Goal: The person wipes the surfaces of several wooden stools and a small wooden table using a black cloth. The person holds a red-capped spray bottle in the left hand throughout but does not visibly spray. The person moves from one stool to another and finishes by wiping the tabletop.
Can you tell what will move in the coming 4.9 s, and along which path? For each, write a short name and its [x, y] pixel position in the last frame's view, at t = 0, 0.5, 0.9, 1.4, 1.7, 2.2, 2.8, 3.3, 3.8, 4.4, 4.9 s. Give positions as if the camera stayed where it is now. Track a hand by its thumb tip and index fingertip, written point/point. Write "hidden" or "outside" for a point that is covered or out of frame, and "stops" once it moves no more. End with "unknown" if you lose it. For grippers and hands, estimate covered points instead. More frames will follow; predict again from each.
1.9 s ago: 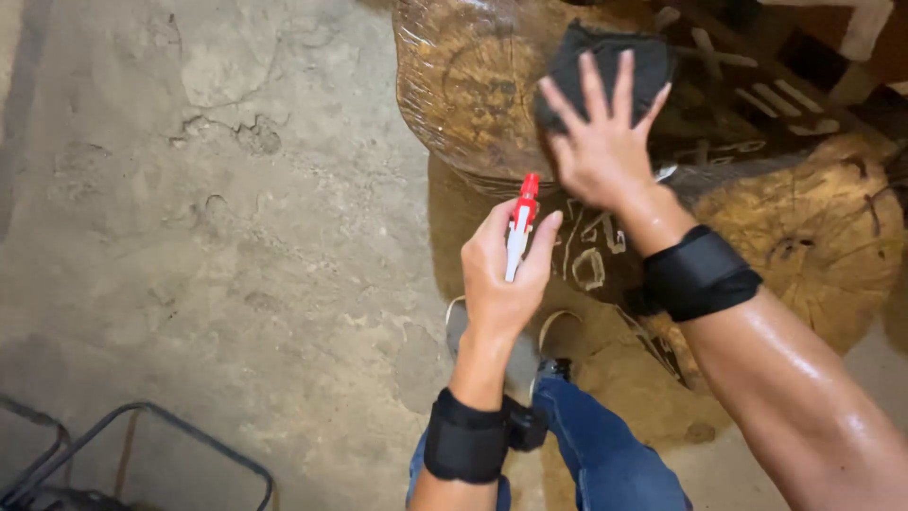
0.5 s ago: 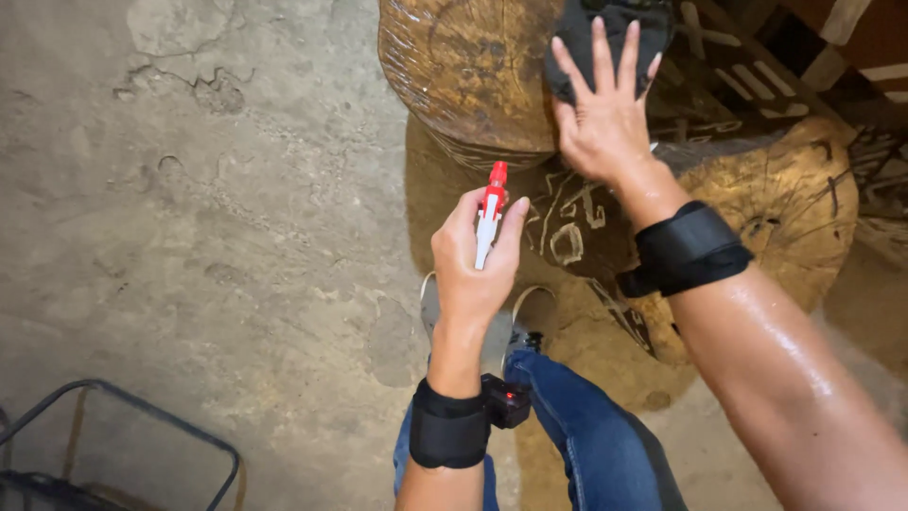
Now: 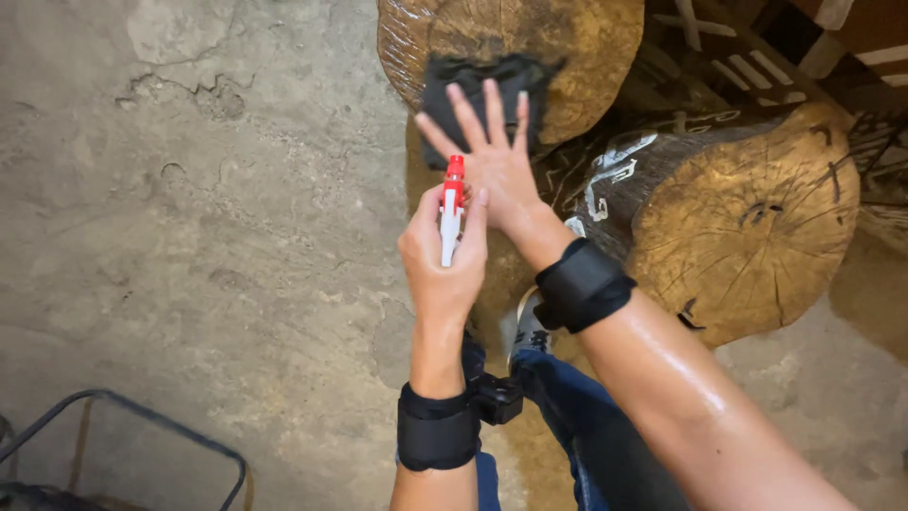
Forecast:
white spray bottle with red nozzle: [451, 217] [483, 229] [596, 277] [891, 388] outside outside [810, 321] [772, 351] [757, 400] [711, 372] [723, 403]
black cloth: [484, 102] [568, 102] [712, 166] outside outside outside outside [862, 239] [693, 256] [693, 227] [760, 176]
left hand: [480, 194]/[464, 190] [517, 210]/[495, 201] [653, 259]/[622, 232] outside outside outside [852, 304]/[811, 301] [814, 335]/[773, 347] [789, 382]/[758, 373] [744, 357]/[711, 350] [759, 388]/[727, 380]
right hand: [443, 173]/[424, 112] [553, 160]/[530, 102] [768, 143]/[736, 117] outside/[873, 264] outside outside outside/[899, 220] [860, 252]/[834, 235] [662, 311]/[643, 272] [657, 279]/[634, 247] [715, 218]/[704, 172]

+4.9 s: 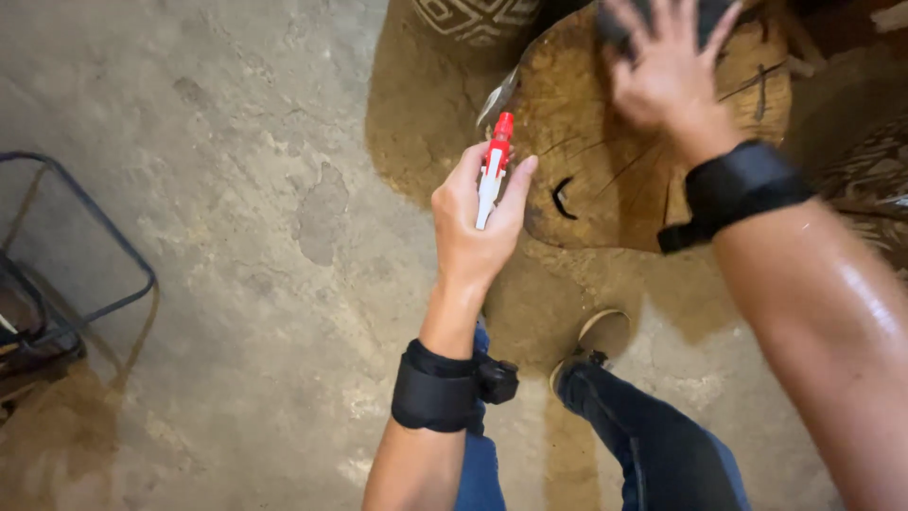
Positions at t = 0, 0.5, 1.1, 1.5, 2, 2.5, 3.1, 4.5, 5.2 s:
white spray bottle with red nozzle: [492, 176] [508, 226] [711, 275] [742, 209] [716, 232] [623, 268] [660, 262] [654, 294] [578, 306]
black cloth: [664, 20] [557, 149] [781, 210] [832, 209] [888, 121] [761, 58] [714, 64] [729, 151] [668, 182]
left hand: [531, 162]/[506, 153] [541, 208]/[523, 198] [765, 261]/[732, 249] [792, 207]/[749, 197] [769, 225]/[722, 228] [669, 249]/[641, 244] [707, 244]/[678, 241] [690, 282]/[666, 272] [614, 296]/[587, 284]
right hand: [610, 70]/[609, 6] [545, 208]/[516, 176] [794, 194]/[801, 164] [857, 201]/[857, 175] [861, 126]/[898, 101] [700, 73]/[734, 29] [681, 106]/[668, 54] [724, 190]/[713, 151] [616, 223]/[623, 171]

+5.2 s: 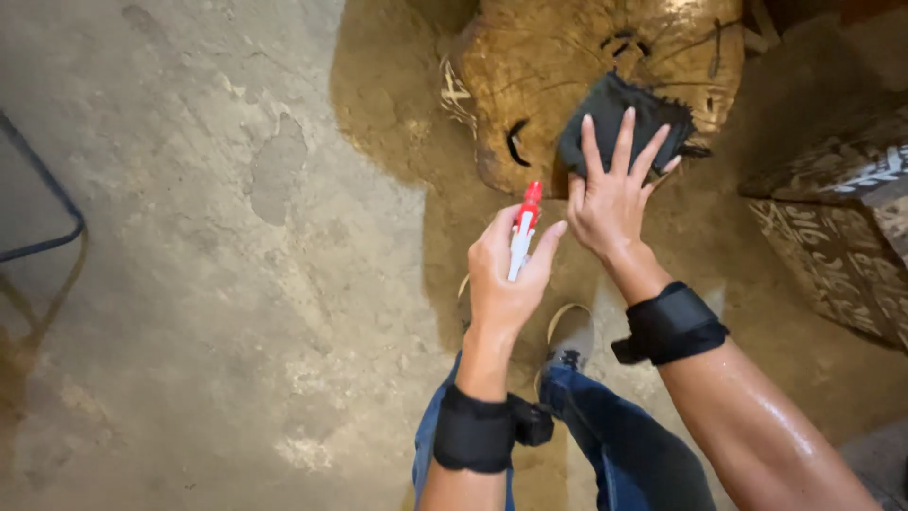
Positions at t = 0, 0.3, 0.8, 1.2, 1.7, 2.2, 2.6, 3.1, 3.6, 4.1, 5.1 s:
white spray bottle with red nozzle: [522, 236] [476, 240] [497, 239] [497, 242] [466, 314] hidden hidden hidden hidden hidden hidden
black cloth: [627, 131] [547, 62] [627, 80] [601, 146] [546, 183] hidden hidden hidden hidden hidden hidden
left hand: [560, 225]/[533, 213] [506, 220]/[486, 214] [531, 225]/[512, 218] [528, 225]/[510, 218] [529, 299]/[495, 259] unknown
right hand: [574, 175]/[583, 116] [513, 111]/[512, 50] [587, 151]/[570, 98] [552, 194]/[562, 135] [611, 153]/[553, 135] unknown

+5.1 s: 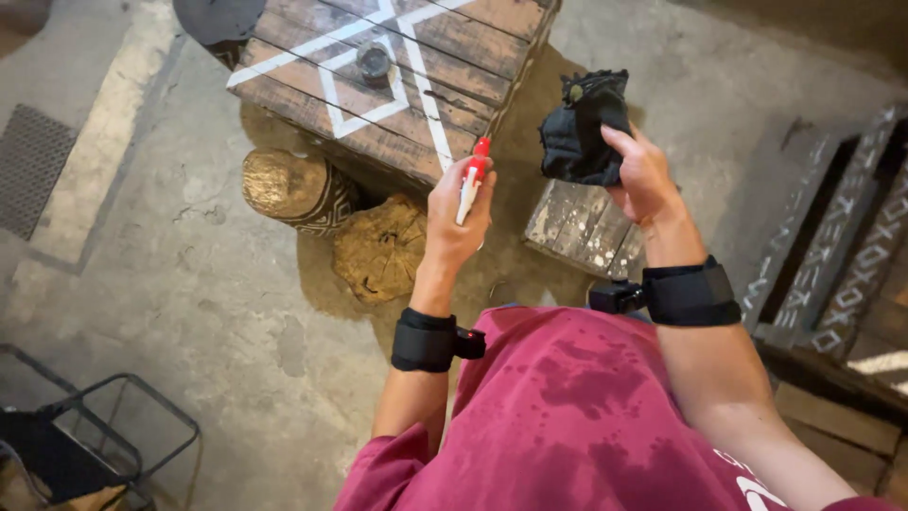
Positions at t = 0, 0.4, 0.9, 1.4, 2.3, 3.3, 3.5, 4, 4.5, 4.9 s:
white spray bottle with red nozzle: [471, 190] [535, 182] [652, 260] [666, 288] [799, 211] [619, 237] [621, 234] [621, 237] [604, 245] [600, 244]
black cloth: [585, 129] [616, 115] [664, 153] [685, 157] [744, 106] [613, 182] [616, 176] [596, 162] [567, 217] [587, 148]
left hand: [492, 176]/[484, 162] [554, 167]/[540, 154] [665, 232]/[647, 226] [681, 264]/[661, 257] [794, 190]/[781, 188] [622, 228]/[615, 234] [625, 225]/[617, 232] [627, 226]/[617, 234] [605, 236]/[597, 241] [600, 235]/[594, 240]
right hand: [608, 126]/[591, 107] [641, 108]/[618, 91] [689, 142]/[657, 130] [713, 144]/[678, 130] [764, 98]/[729, 96] [621, 186]/[609, 180] [623, 180]/[611, 171] [605, 175]/[596, 159] [583, 236]/[561, 228] [592, 167]/[578, 146]

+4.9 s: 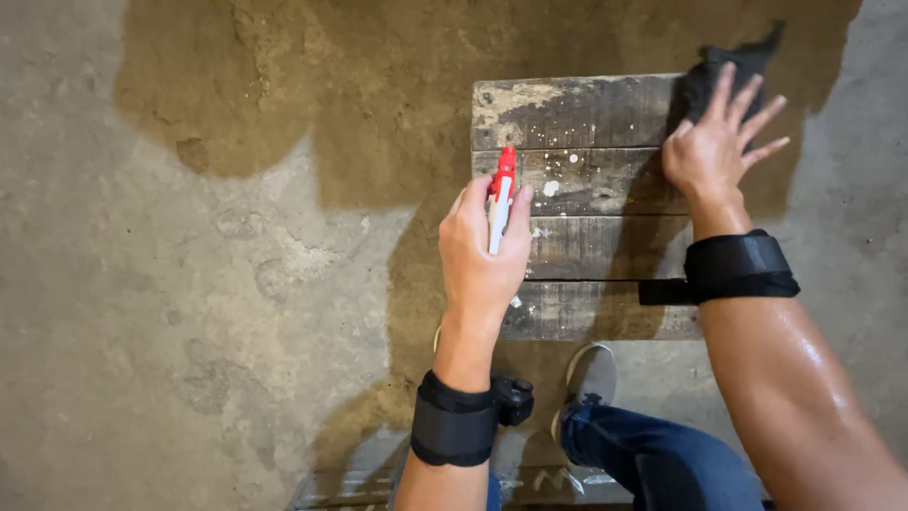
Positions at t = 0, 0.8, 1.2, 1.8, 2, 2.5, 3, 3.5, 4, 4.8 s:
white spray bottle with red nozzle: [501, 204] [502, 214] [589, 286] [600, 317] [590, 316] [518, 344] [479, 312] [539, 314] [590, 328] [633, 400]
black cloth: [722, 89] [495, 128] [715, 144] [736, 222] [753, 205] [616, 173] [489, 197] [530, 187] [693, 163] [764, 245]
left hand: [526, 190]/[505, 185] [526, 197]/[507, 189] [619, 276]/[590, 259] [633, 313]/[603, 304] [623, 311]/[592, 312] [551, 328]/[524, 323] [510, 296]/[488, 295] [571, 308]/[544, 303] [624, 323]/[595, 320] [667, 397]/[636, 387]
right hand: [676, 130]/[720, 66] [490, 194]/[471, 143] [761, 150]/[725, 113] [782, 226]/[746, 195] [767, 215]/[767, 182] [576, 205]/[600, 147] [488, 252]/[467, 205] [534, 243]/[526, 189] [664, 216]/[697, 163] [826, 261]/[779, 227]

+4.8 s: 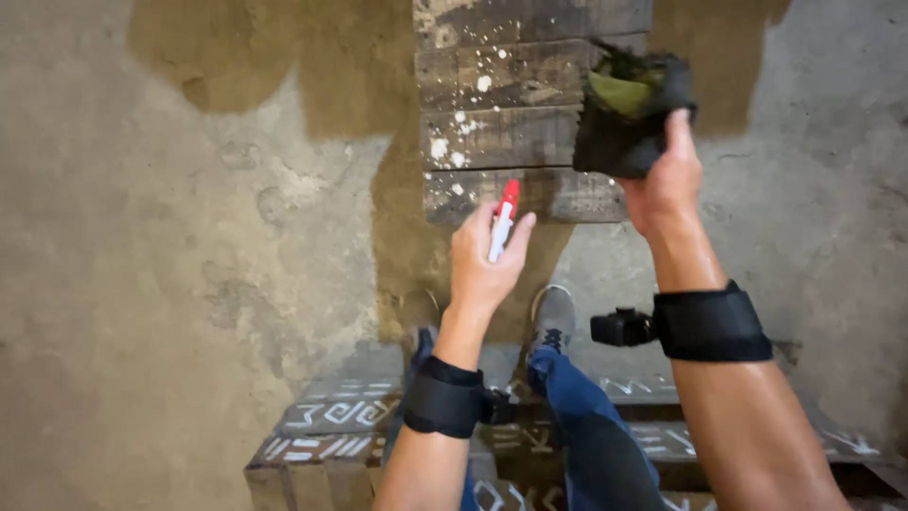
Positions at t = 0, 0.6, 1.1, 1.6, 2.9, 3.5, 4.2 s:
white spray bottle with red nozzle: [502, 226] [485, 235] [436, 234] [405, 235] [450, 249] [405, 244] [282, 320]
black cloth: [631, 111] [632, 150] [579, 137] [434, 168] [519, 175] [510, 191] [355, 229]
left hand: [526, 220]/[506, 217] [508, 233]/[489, 230] [463, 227]/[447, 226] [427, 221]/[416, 216] [469, 248]/[458, 233] [423, 241]/[414, 228] [300, 307]/[288, 287]
right hand: [674, 115]/[645, 95] [668, 164]/[653, 138] [540, 143]/[555, 105] [422, 213]/[407, 177] [516, 218]/[521, 177] [486, 223]/[500, 183] [378, 232]/[373, 213]

